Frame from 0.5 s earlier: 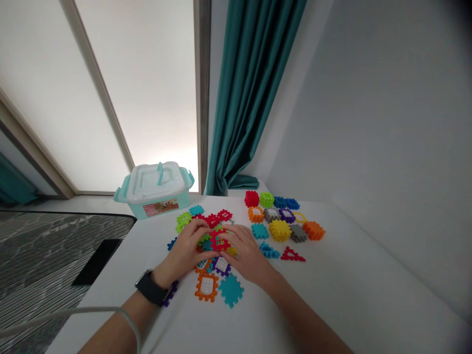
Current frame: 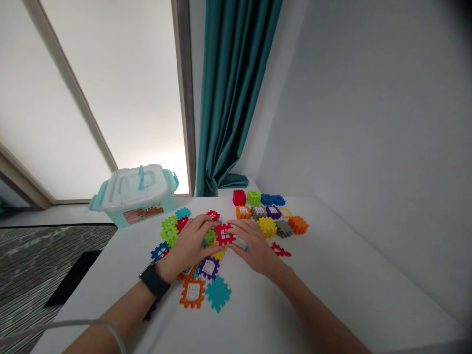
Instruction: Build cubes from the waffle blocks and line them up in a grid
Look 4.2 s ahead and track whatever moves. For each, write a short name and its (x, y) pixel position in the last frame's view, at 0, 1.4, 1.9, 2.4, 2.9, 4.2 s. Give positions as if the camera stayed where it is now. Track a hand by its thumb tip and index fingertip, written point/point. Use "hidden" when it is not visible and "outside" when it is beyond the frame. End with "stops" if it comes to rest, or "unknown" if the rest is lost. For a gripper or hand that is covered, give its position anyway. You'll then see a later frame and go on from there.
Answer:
red square waffle block: (225, 234) (239, 192) stops
lime green square waffle block: hidden hidden hidden hidden (190, 240) (189, 228)
left hand: (222, 248)/(220, 227) (226, 239)/(227, 232) (226, 239)/(228, 231) (225, 237)/(227, 230) (194, 225)/(195, 225) (187, 238)/(186, 219)
right hand: (230, 244)/(225, 234) (244, 197)/(242, 193) (244, 198)/(242, 193) (244, 199)/(240, 194) (216, 222)/(213, 221) (195, 238)/(191, 225)

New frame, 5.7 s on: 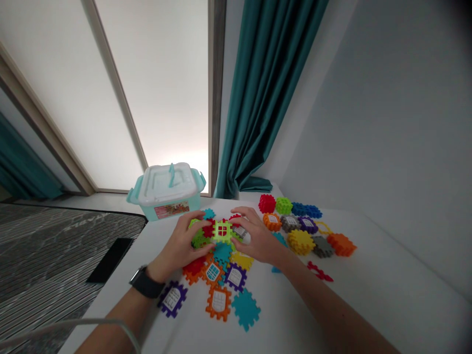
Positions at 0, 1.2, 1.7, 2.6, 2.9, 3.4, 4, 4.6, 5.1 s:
lime green square waffle block: (223, 231) (217, 235) (220, 239) (220, 232) (221, 232) (223, 233) (240, 234) (287, 211) (288, 198)
left hand: (211, 242)/(212, 225) (208, 230)/(205, 238) (212, 234)/(208, 244) (214, 242)/(213, 225) (217, 242)/(214, 225) (219, 244)/(216, 228) (235, 244)/(232, 227) (256, 236)/(258, 231) (254, 242)/(258, 237)
right hand: (234, 239)/(227, 226) (234, 243)/(228, 228) (232, 245)/(223, 232) (226, 245)/(220, 227) (227, 242)/(221, 229) (227, 244)/(221, 231) (248, 243)/(239, 234) (293, 222)/(289, 212) (294, 205)/(289, 198)

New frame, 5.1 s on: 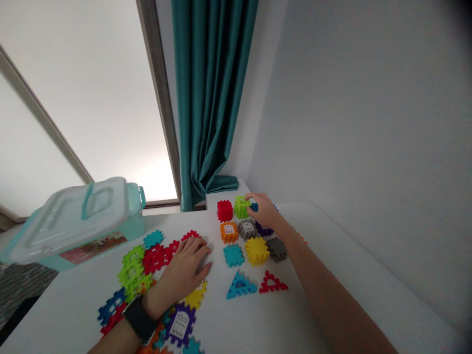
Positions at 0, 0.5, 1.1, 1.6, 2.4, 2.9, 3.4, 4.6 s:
red triangular waffle block: (171, 251) (171, 251) (171, 251) (171, 251) (171, 251) (171, 251) (171, 251) (186, 239)
left hand: (207, 264)/(211, 256) (207, 263)/(211, 256) (207, 264)/(211, 255) (207, 264)/(211, 256) (190, 246)/(193, 242) (175, 259)/(176, 248) (171, 253)/(178, 244) (182, 242)/(180, 236)
right hand: (249, 209)/(245, 202) (249, 209)/(244, 202) (249, 211)/(244, 204) (249, 212)/(244, 203) (222, 231)/(215, 226) (198, 265)/(190, 263) (198, 267)/(190, 264) (206, 235)/(204, 232)

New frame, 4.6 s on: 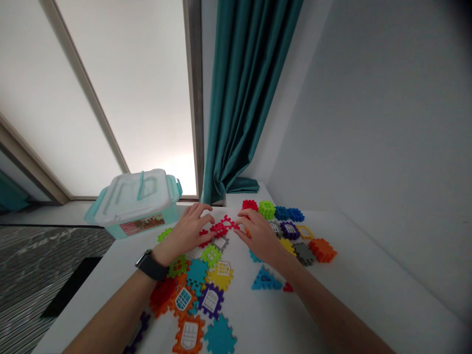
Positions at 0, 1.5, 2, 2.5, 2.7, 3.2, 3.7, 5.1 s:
red triangular waffle block: (219, 228) (220, 230) (221, 231) (230, 217) (228, 219) (230, 221) (245, 237) (292, 279)
left hand: (215, 231)/(213, 226) (216, 222)/(214, 230) (217, 224)/(214, 230) (216, 220)/(216, 223) (215, 224)/(217, 221) (220, 228)/(219, 228) (236, 247)/(234, 247) (246, 271)/(241, 274)
right hand: (236, 228)/(234, 225) (241, 223)/(240, 228) (244, 232)/(236, 232) (241, 223)/(240, 226) (240, 225)/(239, 228) (238, 227)/(235, 220) (251, 243)/(250, 233) (301, 288)/(298, 282)

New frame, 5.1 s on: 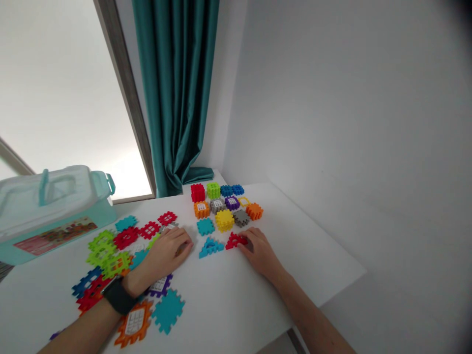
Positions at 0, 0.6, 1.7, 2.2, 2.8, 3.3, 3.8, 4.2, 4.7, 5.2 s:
red square waffle block: (93, 293) (93, 293) (93, 293) (93, 293) (93, 293) (84, 303) (90, 287) (128, 260) (130, 264) (137, 263)
left hand: (192, 244)/(189, 249) (191, 245)/(188, 251) (193, 245)/(193, 248) (154, 249)/(155, 252) (93, 299)/(109, 279) (94, 311)/(105, 278) (99, 293)/(106, 264) (131, 269)/(131, 250) (126, 271)/(128, 260) (128, 260)/(132, 267)
right hand: (239, 244)/(237, 240) (239, 244)/(237, 240) (238, 243)/(234, 238) (194, 250)/(188, 248) (128, 294)/(119, 295) (135, 294)/(122, 291) (145, 279)/(131, 271) (156, 263)/(146, 261) (152, 264)/(147, 266) (149, 269)/(147, 245)

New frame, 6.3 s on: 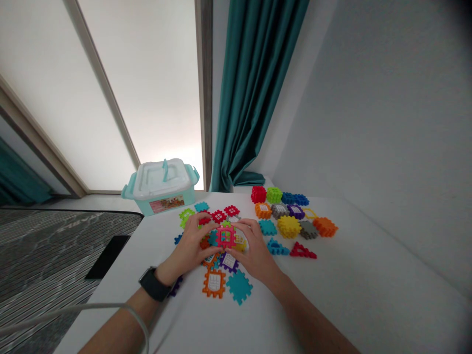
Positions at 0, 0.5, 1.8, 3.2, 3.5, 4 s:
left hand: (221, 247)/(220, 228) (220, 245)/(219, 228) (218, 241)/(217, 239) (216, 236)/(220, 238) (221, 246)/(221, 243) (221, 248)/(219, 228)
right hand: (227, 247)/(230, 226) (228, 246)/(230, 225) (235, 240)/(230, 240) (239, 238)/(233, 239) (237, 245)/(228, 245) (231, 245)/(227, 230)

